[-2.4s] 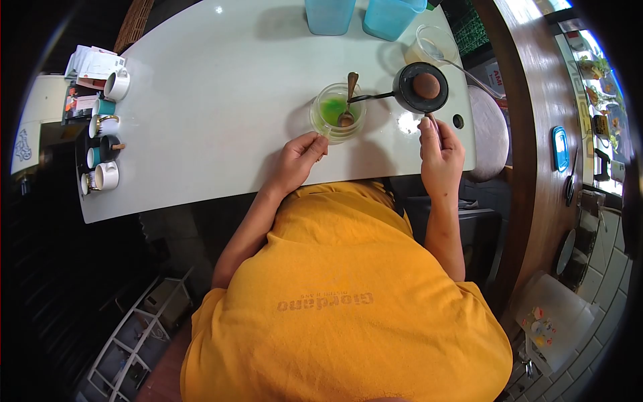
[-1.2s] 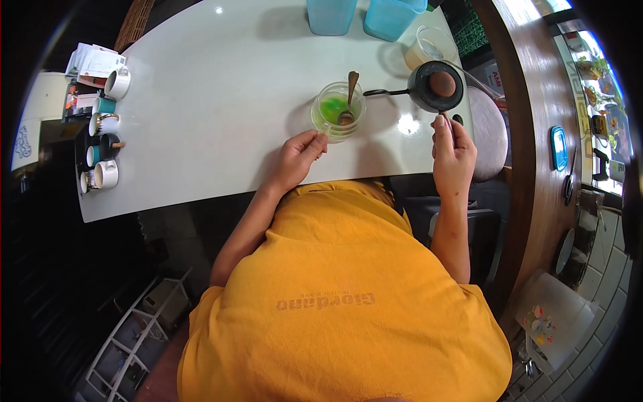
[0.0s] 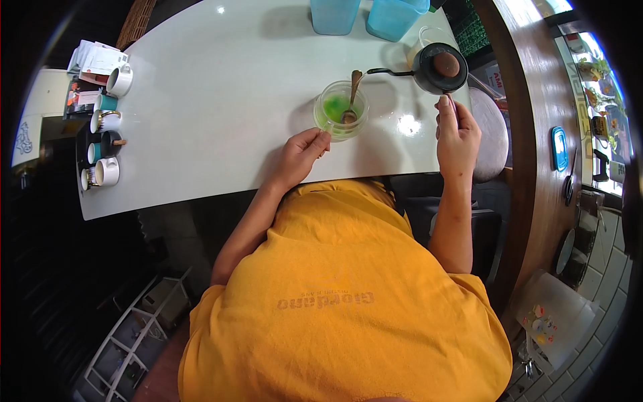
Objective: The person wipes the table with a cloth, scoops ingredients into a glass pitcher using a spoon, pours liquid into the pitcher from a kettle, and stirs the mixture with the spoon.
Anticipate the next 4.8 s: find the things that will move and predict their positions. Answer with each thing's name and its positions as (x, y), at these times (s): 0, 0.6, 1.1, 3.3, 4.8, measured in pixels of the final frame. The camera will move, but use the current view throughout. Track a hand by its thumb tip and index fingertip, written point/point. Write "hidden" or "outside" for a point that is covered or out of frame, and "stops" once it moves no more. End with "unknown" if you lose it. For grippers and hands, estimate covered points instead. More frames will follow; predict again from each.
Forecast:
black gooseneck kettle with wooden handle: (439, 69) (430, 90) (425, 96) (437, 67) (435, 100)
right hand: (443, 98)/(437, 104) (435, 122)/(431, 123) (429, 129)/(426, 129) (441, 99)/(436, 102) (442, 121)/(429, 129)

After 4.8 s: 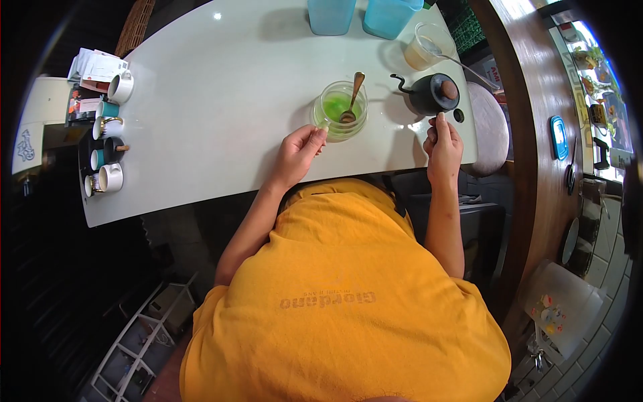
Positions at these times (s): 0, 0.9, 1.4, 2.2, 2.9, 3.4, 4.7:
small brown spoon: (354, 99) (354, 99) (353, 101) (347, 101) (340, 109) (340, 100) (357, 116)
right hand: (442, 115)/(429, 123) (434, 111)/(432, 119) (356, 93)/(367, 78) (354, 100)/(353, 95) (348, 106)/(350, 103) (348, 105)/(348, 100) (361, 109)/(363, 108)

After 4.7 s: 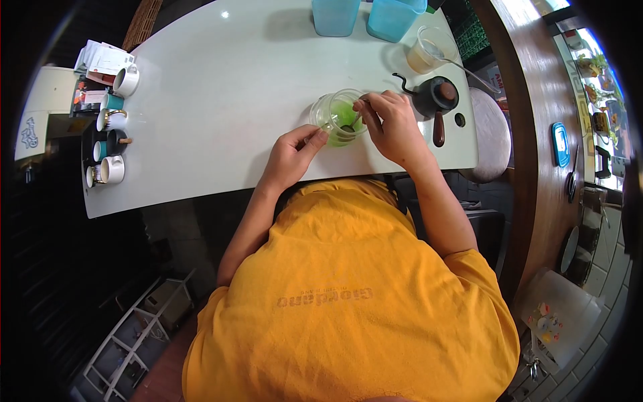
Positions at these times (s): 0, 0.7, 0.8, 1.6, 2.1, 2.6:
small brown spoon: (358, 117) (344, 110) (345, 112) (343, 110) (345, 117) (364, 125)
right hand: (361, 109)/(363, 109) (355, 115)/(353, 109) (355, 116)/(353, 110) (354, 115)/(349, 107) (356, 123)/(353, 116) (372, 116)/(373, 119)

